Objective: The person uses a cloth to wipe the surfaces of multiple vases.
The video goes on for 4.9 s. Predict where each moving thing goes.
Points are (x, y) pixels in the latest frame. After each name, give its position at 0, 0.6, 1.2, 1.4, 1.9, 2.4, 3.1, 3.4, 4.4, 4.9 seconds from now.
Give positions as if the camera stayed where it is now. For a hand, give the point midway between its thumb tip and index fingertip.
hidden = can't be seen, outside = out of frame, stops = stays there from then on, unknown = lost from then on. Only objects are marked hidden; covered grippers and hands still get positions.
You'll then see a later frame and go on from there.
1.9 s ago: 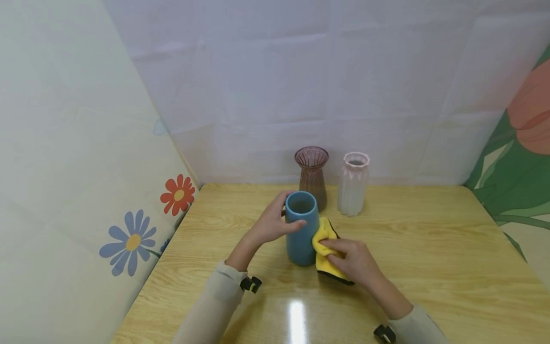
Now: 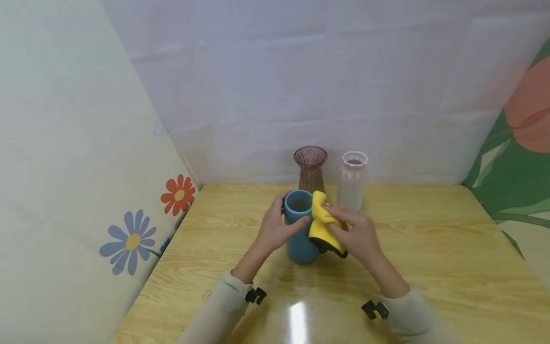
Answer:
yellow cloth with black trim: (322, 226) (322, 235) (323, 243) (323, 246) (325, 251) (329, 250) (332, 256) (336, 228) (320, 229) (320, 234)
right hand: (316, 216) (312, 227) (313, 238) (313, 241) (313, 249) (313, 256) (319, 248) (331, 219) (311, 219) (310, 227)

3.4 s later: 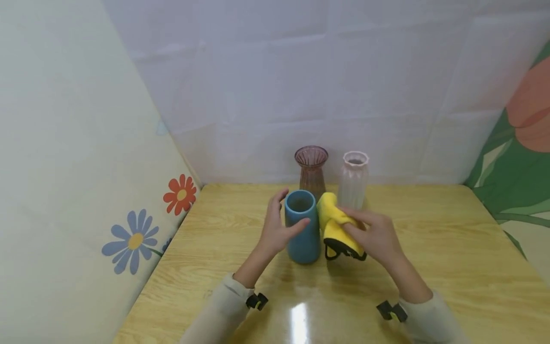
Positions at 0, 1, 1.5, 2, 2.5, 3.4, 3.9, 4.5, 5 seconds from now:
yellow cloth with black trim: (336, 227) (320, 228) (320, 234) (321, 240) (324, 246) (329, 248) (332, 248) (335, 250) (338, 247)
right hand: (331, 218) (311, 219) (310, 226) (310, 234) (312, 241) (312, 255) (313, 260) (322, 245) (327, 237)

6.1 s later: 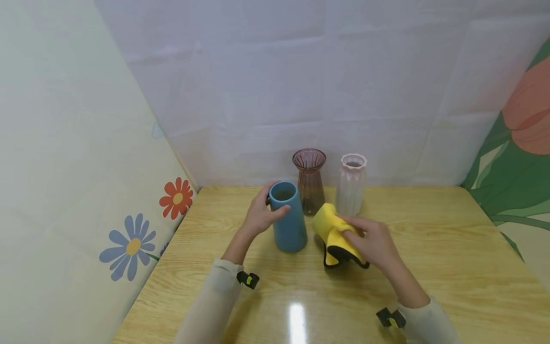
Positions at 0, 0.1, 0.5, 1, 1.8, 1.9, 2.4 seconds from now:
blue ceramic vase: (288, 218) (287, 217) (283, 214) (278, 208) (272, 198) (271, 197) (268, 192)
yellow cloth with black trim: (336, 236) (336, 235) (342, 229) (351, 225) (361, 222) (361, 222) (365, 219)
left hand: (276, 194) (275, 193) (270, 189) (265, 185) (258, 175) (257, 174) (252, 168)
right hand: (332, 225) (333, 224) (340, 218) (349, 215) (360, 212) (361, 212) (366, 210)

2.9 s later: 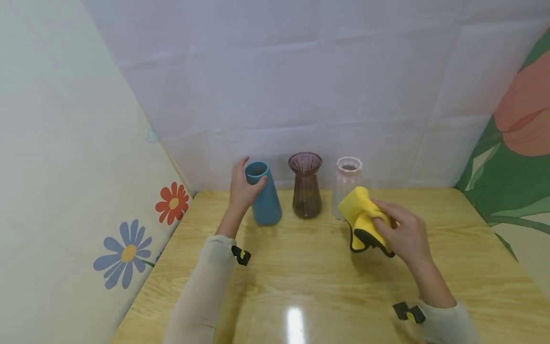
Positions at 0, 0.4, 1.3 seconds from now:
yellow cloth with black trim: (363, 220) (361, 216) (355, 213)
left hand: (248, 166) (272, 163) (289, 165)

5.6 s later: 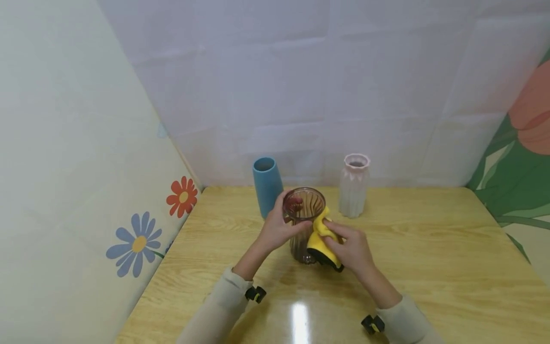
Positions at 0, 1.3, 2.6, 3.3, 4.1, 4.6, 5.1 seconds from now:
yellow cloth with black trim: (322, 242) (331, 255) (338, 250) (345, 241) (338, 225) (329, 230) (325, 237)
right hand: (314, 229) (317, 248) (322, 262) (340, 231) (333, 214) (323, 218) (318, 225)

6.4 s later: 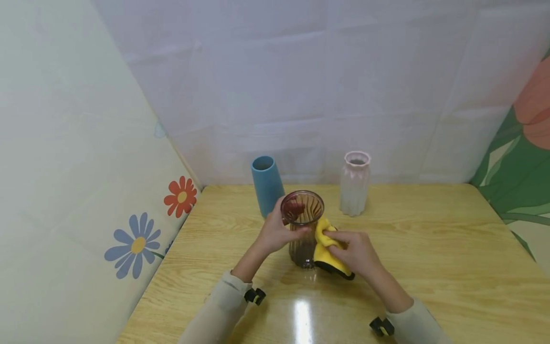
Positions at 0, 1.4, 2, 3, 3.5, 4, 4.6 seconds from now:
yellow cloth with black trim: (327, 249) (336, 250) (342, 233) (327, 234) (326, 243) (327, 250) (332, 253)
right hand: (317, 241) (321, 257) (337, 223) (320, 223) (317, 232) (317, 241) (318, 251)

